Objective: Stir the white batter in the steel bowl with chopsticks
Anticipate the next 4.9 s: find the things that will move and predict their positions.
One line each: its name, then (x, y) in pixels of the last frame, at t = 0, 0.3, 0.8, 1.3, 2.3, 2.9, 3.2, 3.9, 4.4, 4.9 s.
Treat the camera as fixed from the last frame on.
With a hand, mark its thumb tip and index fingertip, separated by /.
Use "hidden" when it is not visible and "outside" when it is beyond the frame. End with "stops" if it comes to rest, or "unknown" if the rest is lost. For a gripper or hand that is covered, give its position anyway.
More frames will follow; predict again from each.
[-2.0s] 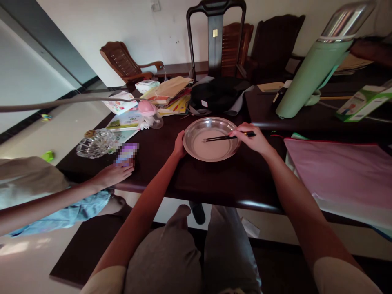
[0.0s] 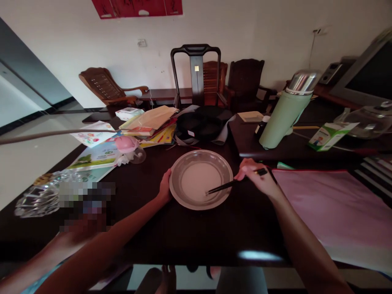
pair of black chopsticks: (236, 182) (239, 173) (241, 178) (226, 183) (239, 172) (228, 182) (240, 180) (242, 176) (234, 181) (228, 175)

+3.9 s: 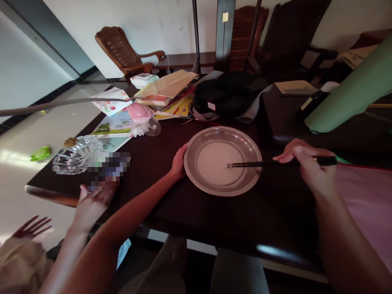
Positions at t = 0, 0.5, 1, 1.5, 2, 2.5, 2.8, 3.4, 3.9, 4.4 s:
pair of black chopsticks: (280, 163) (265, 168) (258, 160) (282, 159) (278, 166) (251, 166) (277, 167) (259, 162) (277, 161) (279, 167)
right hand: (283, 150)/(273, 161) (277, 154)/(269, 166) (272, 155)/(265, 163) (287, 146)/(276, 159) (286, 149)/(275, 163) (267, 157)/(261, 167) (285, 149)/(274, 164) (269, 157)/(261, 165) (280, 150)/(271, 162) (286, 148)/(275, 164)

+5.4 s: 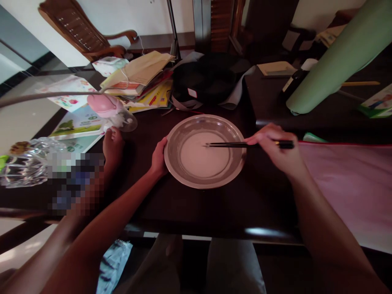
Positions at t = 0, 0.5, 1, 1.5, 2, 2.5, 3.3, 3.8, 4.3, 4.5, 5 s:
pair of black chopsticks: (249, 145) (268, 146) (266, 153) (250, 156) (235, 153) (244, 147) (236, 154) (237, 151) (250, 144) (255, 154) (235, 154)
right hand: (257, 137)/(250, 146) (271, 130)/(260, 146) (270, 133)/(259, 152) (256, 141)/(249, 154) (250, 143)/(243, 152) (253, 139)/(246, 149) (247, 146)/(242, 154) (250, 145)/(243, 152) (258, 138)/(250, 147) (264, 137)/(255, 151) (251, 144)/(244, 153)

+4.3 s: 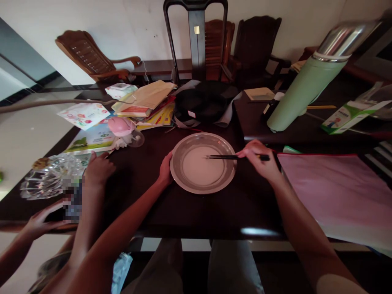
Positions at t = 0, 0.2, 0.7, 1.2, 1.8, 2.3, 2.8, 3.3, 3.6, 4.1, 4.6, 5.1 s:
pair of black chopsticks: (238, 157) (242, 164) (228, 164) (231, 159) (248, 163) (232, 164) (231, 159) (244, 157) (229, 164) (243, 158) (252, 159) (246, 166)
right hand: (244, 152)/(239, 159) (248, 151)/(242, 162) (238, 157)/(234, 164) (240, 156)/(235, 161) (250, 149)/(244, 162) (241, 155)/(237, 163) (240, 154)/(235, 162) (245, 152)/(243, 161) (234, 166)/(233, 168) (243, 152)/(240, 161) (247, 151)/(243, 160) (244, 154)/(241, 164)

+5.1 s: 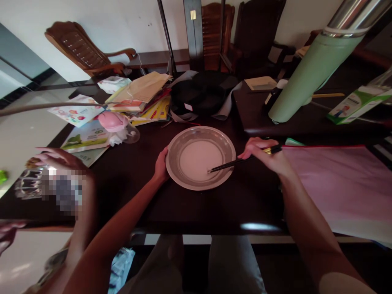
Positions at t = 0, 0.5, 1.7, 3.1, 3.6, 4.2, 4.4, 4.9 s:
pair of black chopsticks: (244, 160) (229, 161) (229, 161) (251, 150) (249, 155) (232, 152) (244, 158) (227, 162)
right hand: (242, 147)/(239, 158) (236, 153)/(233, 160) (235, 153)/(232, 161) (245, 142)/(242, 153) (246, 143)/(243, 156) (238, 148)/(234, 155) (242, 147)/(239, 158) (235, 153)/(232, 161)

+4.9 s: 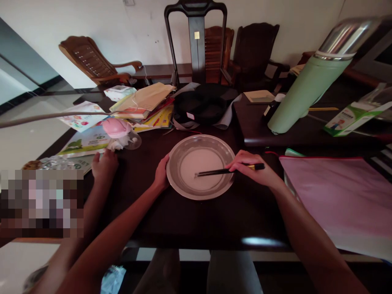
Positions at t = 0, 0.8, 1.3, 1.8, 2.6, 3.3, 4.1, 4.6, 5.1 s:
pair of black chopsticks: (230, 171) (236, 171) (230, 166) (242, 159) (236, 161) (233, 171) (244, 169) (232, 171) (231, 164)
right hand: (237, 163)/(235, 170) (240, 161)/(237, 171) (237, 162)/(234, 168) (244, 155)/(241, 163) (240, 158)/(237, 165) (238, 162)/(235, 171) (245, 157)/(242, 169) (237, 163)/(235, 170) (237, 161)/(233, 166)

